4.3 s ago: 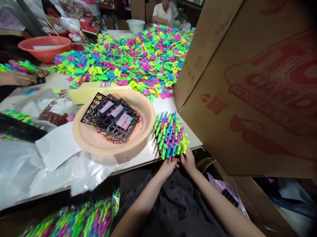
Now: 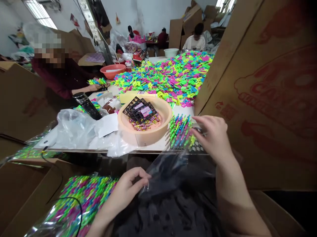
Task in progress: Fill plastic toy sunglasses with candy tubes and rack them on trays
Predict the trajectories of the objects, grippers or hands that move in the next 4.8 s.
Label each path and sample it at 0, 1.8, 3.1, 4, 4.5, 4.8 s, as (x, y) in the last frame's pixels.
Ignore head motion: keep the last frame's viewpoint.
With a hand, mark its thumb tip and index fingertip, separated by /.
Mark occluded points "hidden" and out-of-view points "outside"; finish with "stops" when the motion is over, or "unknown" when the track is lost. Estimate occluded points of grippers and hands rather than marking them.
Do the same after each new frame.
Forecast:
clear plastic bag: (169, 171) (204, 117) (180, 103) (185, 103) (185, 111) (183, 110)
right hand: (195, 132)/(196, 126) (227, 94)/(242, 76) (183, 93)/(190, 82) (199, 105)/(198, 104) (199, 117)/(201, 118) (197, 120)/(201, 120)

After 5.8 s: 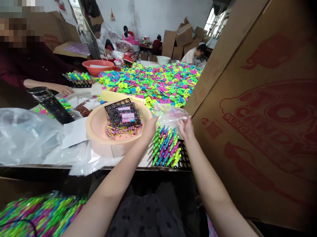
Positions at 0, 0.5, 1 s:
clear plastic bag: (169, 115) (166, 125) (164, 132)
left hand: (154, 122)/(160, 116) (152, 136)/(154, 138) (150, 146)/(151, 146)
right hand: (190, 114)/(181, 114) (183, 132)/(173, 132) unknown

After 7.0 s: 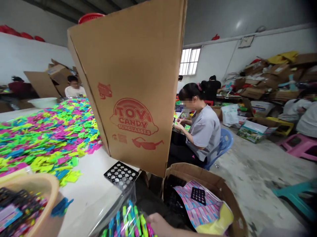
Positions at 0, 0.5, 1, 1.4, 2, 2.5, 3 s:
black tray filled with colorful toys: (128, 224) outside (153, 221) (154, 219) (148, 217) (147, 214) (152, 221)
clear plastic bag: (119, 207) (125, 212) (140, 196) (141, 195) (138, 192) (136, 191) (139, 193)
right hand: (141, 222)/(148, 232) (155, 224)/(158, 234) (161, 209)/(163, 212) (162, 196)/(164, 199) (154, 187)/(160, 196) (157, 189)/(159, 199) (169, 210)/(171, 215)

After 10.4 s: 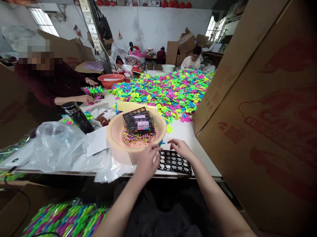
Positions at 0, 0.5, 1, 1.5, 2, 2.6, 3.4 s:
blue plastic toy: (162, 143) (162, 144) (166, 144) (173, 168) (160, 169) (159, 170) (160, 173)
small candy tube: hidden hidden hidden (175, 175) (164, 174) (167, 180) (166, 179)
right hand: (171, 144)/(166, 143) (164, 145)/(160, 141) (170, 144)/(168, 143) (175, 164)/(173, 167) (168, 175)/(165, 172) (169, 183)/(162, 182) (167, 180)/(159, 179)

